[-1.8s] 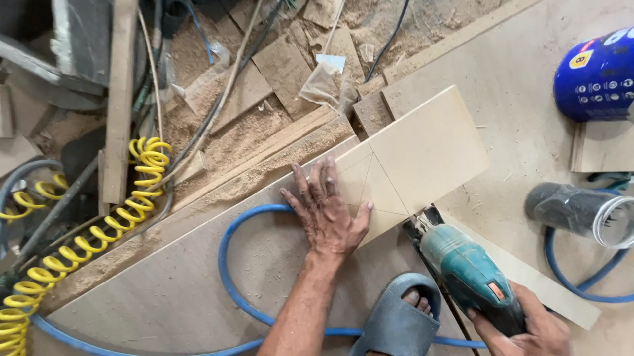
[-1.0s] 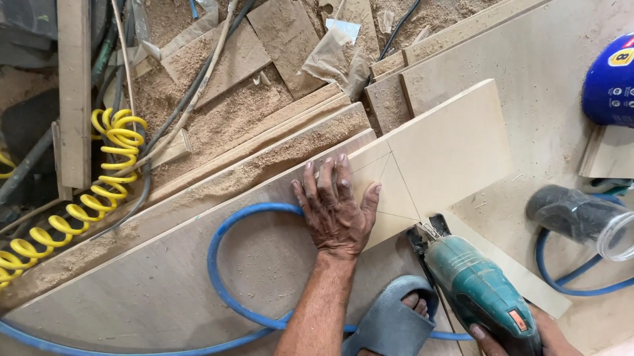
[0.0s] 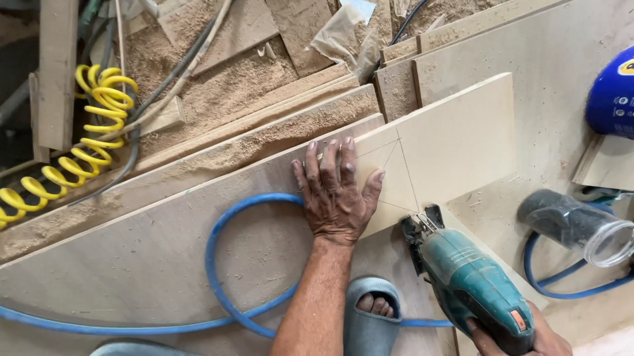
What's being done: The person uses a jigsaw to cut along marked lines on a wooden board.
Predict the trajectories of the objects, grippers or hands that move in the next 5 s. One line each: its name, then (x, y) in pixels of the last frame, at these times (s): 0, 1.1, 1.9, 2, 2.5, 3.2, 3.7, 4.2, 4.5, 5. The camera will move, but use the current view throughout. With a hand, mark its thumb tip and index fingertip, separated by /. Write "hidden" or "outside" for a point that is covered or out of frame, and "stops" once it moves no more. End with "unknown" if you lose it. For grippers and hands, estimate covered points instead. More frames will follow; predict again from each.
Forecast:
pale plywood board with pencil lines: (431, 153) (429, 157) (427, 162) stops
right hand: (471, 322)/(499, 292) (471, 325)/(502, 294) (473, 318)/(521, 275) (471, 318)/(517, 274) (471, 315)/(493, 280) (471, 316)/(499, 275) (472, 315)/(498, 276) (470, 312)/(484, 275) (467, 309)/(472, 276) (475, 314)/(507, 269)

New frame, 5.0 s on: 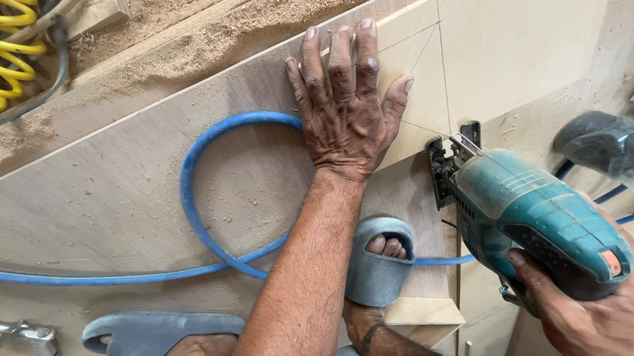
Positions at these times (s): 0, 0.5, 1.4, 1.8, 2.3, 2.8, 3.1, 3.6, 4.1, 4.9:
teal jigsaw: (530, 220) (530, 219) (529, 215) (530, 214) (531, 213) (533, 211) (534, 210) (533, 208) (535, 206) (538, 203)
right hand: (520, 255)/(569, 201) (519, 255)/(579, 197) (518, 251)/(582, 198) (520, 251)/(567, 202) (520, 246)/(568, 201) (522, 247)/(571, 202) (521, 245)/(563, 208) (517, 239)/(556, 205) (518, 238)/(552, 208) (519, 235)/(545, 205)

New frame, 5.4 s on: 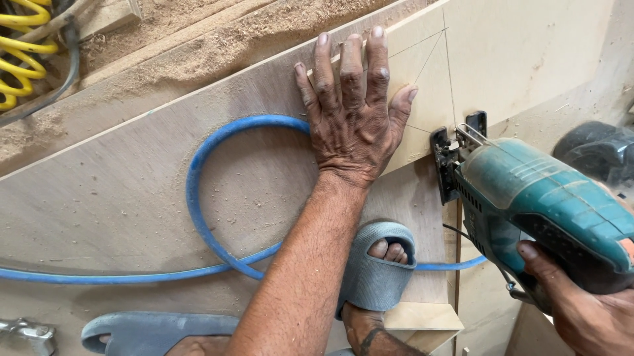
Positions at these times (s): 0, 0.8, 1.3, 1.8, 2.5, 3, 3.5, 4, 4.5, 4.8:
teal jigsaw: (540, 210) (539, 207) (540, 205) (543, 203) (543, 199) (545, 196) (547, 195) (548, 192) stops
right hand: (518, 242)/(541, 224) (521, 241)/(546, 218) (522, 239)/(550, 216) (523, 240)/(539, 244) (527, 234)/(538, 242) (528, 235)/(541, 240) (528, 233)/(540, 234) (533, 228)/(544, 235) (535, 228)/(544, 236) (533, 225)/(545, 230)

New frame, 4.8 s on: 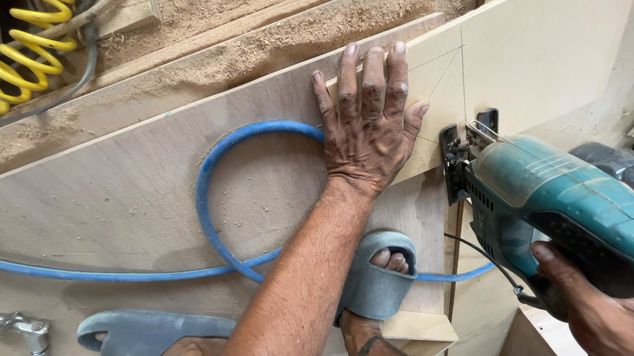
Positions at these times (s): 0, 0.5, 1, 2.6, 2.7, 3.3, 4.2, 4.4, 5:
teal jigsaw: (553, 208) (554, 206) (553, 204) (545, 216) stops
left hand: (423, 104)/(399, 51) (424, 103)/(400, 49) (424, 104)/(401, 49) (427, 93)/(417, 42) stops
right hand: (536, 243)/(547, 248) (538, 242)/(549, 250) (540, 241)/(550, 247) (530, 291)/(543, 307) (532, 253)/(576, 221) (534, 249)/(599, 204) (533, 249)/(613, 193) (533, 252)/(591, 210) (537, 249)/(570, 233)

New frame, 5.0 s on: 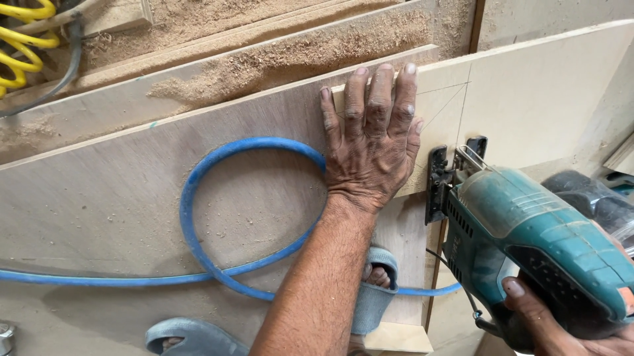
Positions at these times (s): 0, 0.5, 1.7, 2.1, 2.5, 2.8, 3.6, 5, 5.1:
teal jigsaw: (522, 245) (523, 244) (526, 238) (528, 236) (529, 234) (529, 233) (531, 229) (535, 224) (535, 224)
right hand: (513, 282)/(544, 268) (511, 282)/(566, 244) (516, 272)/(571, 242) (517, 272)/(571, 239) (517, 271)/(581, 229) (519, 270)/(586, 226) (521, 268)/(567, 233) (522, 256)/(557, 253) (522, 256)/(552, 253)

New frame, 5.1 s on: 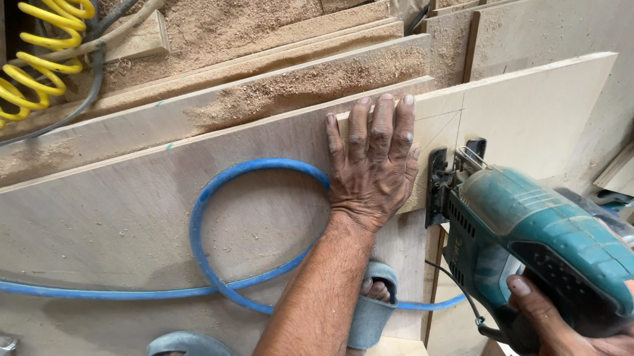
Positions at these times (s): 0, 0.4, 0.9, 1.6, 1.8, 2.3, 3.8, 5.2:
teal jigsaw: (525, 243) (526, 242) (527, 239) (528, 237) (528, 237) (530, 234) (533, 228) (536, 222)
right hand: (514, 274)/(542, 271) (515, 274)/(556, 266) (515, 273)/(544, 271) (516, 270)/(532, 277) (513, 269)/(527, 281) (516, 265)/(528, 281) (519, 259)/(532, 275) (521, 252)/(532, 272)

